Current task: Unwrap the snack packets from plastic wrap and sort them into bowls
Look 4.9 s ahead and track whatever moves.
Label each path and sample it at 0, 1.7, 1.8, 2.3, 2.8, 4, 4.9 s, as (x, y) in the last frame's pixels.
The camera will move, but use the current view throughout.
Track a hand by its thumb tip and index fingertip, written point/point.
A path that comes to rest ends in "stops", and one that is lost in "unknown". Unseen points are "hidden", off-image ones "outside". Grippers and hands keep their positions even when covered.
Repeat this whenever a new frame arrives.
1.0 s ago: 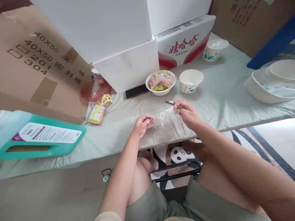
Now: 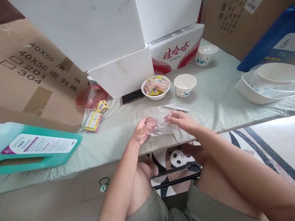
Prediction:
clear plastic wrap sheet: (159, 121) (152, 97) (169, 76) (177, 79) (184, 82) stops
small yellow snack packets: (101, 107) (101, 107) (101, 107) (101, 107) (101, 107) (101, 107) (97, 119)
left hand: (154, 123)/(153, 119) (153, 96)/(150, 94) (169, 79)/(167, 79) (187, 84)/(189, 83) unknown
right hand: (166, 119)/(169, 120) (163, 109)/(163, 110) (162, 109)/(162, 109) (161, 110)/(163, 110) (160, 118)/(159, 117) (97, 108)/(95, 101) (100, 117)/(99, 116)

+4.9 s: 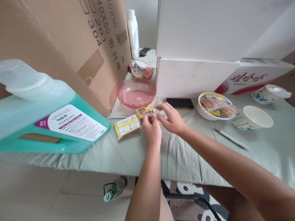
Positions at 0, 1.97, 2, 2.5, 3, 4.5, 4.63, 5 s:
white bowl of snack packets: (216, 107) (220, 97) (219, 96) (281, 81) (269, 96) (287, 87) (282, 84) (279, 79)
small yellow snack packets: (144, 112) (162, 110) stops
left hand: (156, 117)/(154, 118) (221, 106)/(221, 100) (221, 106)/(221, 100) (288, 83)/(288, 79) (279, 91)/(275, 87) (294, 97)/(290, 98) (294, 96)/(289, 96) outside/(289, 91)
right hand: (159, 114)/(154, 110) (248, 126)/(241, 114) (252, 126)/(245, 113) (276, 121)/(265, 118) (284, 122)/(271, 119) (283, 104)/(292, 99) (284, 103)/(289, 99) (285, 103)/(285, 102)

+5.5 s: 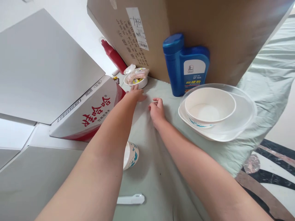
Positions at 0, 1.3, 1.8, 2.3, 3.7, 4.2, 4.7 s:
pink translucent plastic bowl: outside outside outside outside outside (91, 194) (93, 193)
white utility knife: (130, 200) (130, 200) (130, 200) (130, 200) (130, 200) (130, 200) outside
left hand: (147, 96)/(145, 93) (116, 174)/(116, 170) outside outside outside outside outside
right hand: (151, 105)/(153, 100) (145, 116)/(141, 111) unknown

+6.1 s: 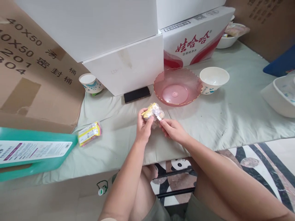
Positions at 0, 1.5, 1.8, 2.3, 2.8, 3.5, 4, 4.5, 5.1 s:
small yellow snack packets: (152, 112) (155, 124) (152, 125) (152, 124) (153, 124) (152, 121) (154, 119) (165, 109) (179, 96)
clear plastic wrap sheet: (153, 114) (161, 127) (145, 126) (144, 127) (145, 123) (145, 117) (131, 117) (136, 120) (147, 143)
white utility knife: (159, 118) (167, 119) (177, 120) stops
left hand: (150, 116)/(145, 111) (153, 127)/(151, 120) (134, 121)/(133, 117) (118, 126)/(118, 122) (136, 124)/(137, 128) (143, 125)/(142, 126) (115, 122)/(122, 124) (115, 120)/(117, 123) (128, 122)/(129, 123)
right hand: (158, 122)/(160, 131) (175, 121)/(169, 122) (160, 129)/(157, 124) (172, 112)/(169, 113) (158, 125)/(154, 122) (149, 126)/(152, 120) (156, 116)/(152, 117) unknown

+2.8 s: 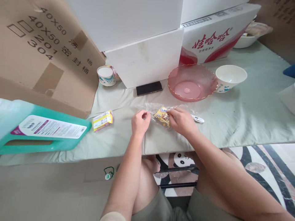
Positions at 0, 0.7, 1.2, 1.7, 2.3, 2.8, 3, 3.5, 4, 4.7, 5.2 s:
small yellow snack packets: (162, 116) (162, 113) (165, 111) (177, 102) (191, 90) stops
clear plastic wrap sheet: (157, 113) (158, 107) (145, 104) (149, 109) (159, 131) (162, 131) (158, 131) (160, 126) (173, 128) (161, 123) (153, 125)
left hand: (148, 113)/(149, 117) (156, 114)/(154, 115) (131, 108)/(137, 110) (129, 107)/(131, 110) (142, 110)/(142, 111) (147, 124)/(145, 112) (136, 113)/(135, 107) (153, 153)/(166, 138) (147, 132)/(146, 130) (138, 120)/(138, 126) (133, 119)/(129, 116)
right hand: (170, 115)/(165, 113) (162, 115)/(164, 110) (170, 105)/(165, 106) unknown

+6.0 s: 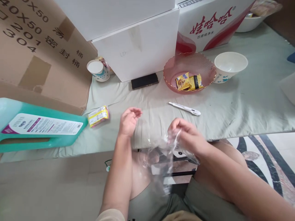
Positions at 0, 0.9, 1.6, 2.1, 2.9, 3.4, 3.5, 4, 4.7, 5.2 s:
clear plastic wrap sheet: (160, 150) (160, 121) (160, 117) (161, 123) (159, 111) (164, 114) (166, 112) (169, 111) (164, 113) (169, 120)
left hand: (135, 113)/(137, 111) (155, 114)/(150, 107) (154, 112)/(155, 107) (152, 111)/(150, 112) (153, 110)/(151, 109) (160, 115)/(159, 113) (160, 113)/(157, 111) (158, 113)/(156, 111) (169, 115)/(168, 114) (166, 115)/(167, 114)
right hand: (169, 131)/(171, 133) (166, 111)/(169, 112) (169, 111)/(170, 113) (173, 110)/(176, 108) (169, 109)/(170, 103) (172, 109)/(170, 110) (176, 107)/(172, 107) (178, 109)/(180, 107) (172, 111)/(171, 104) (174, 115)/(169, 115)

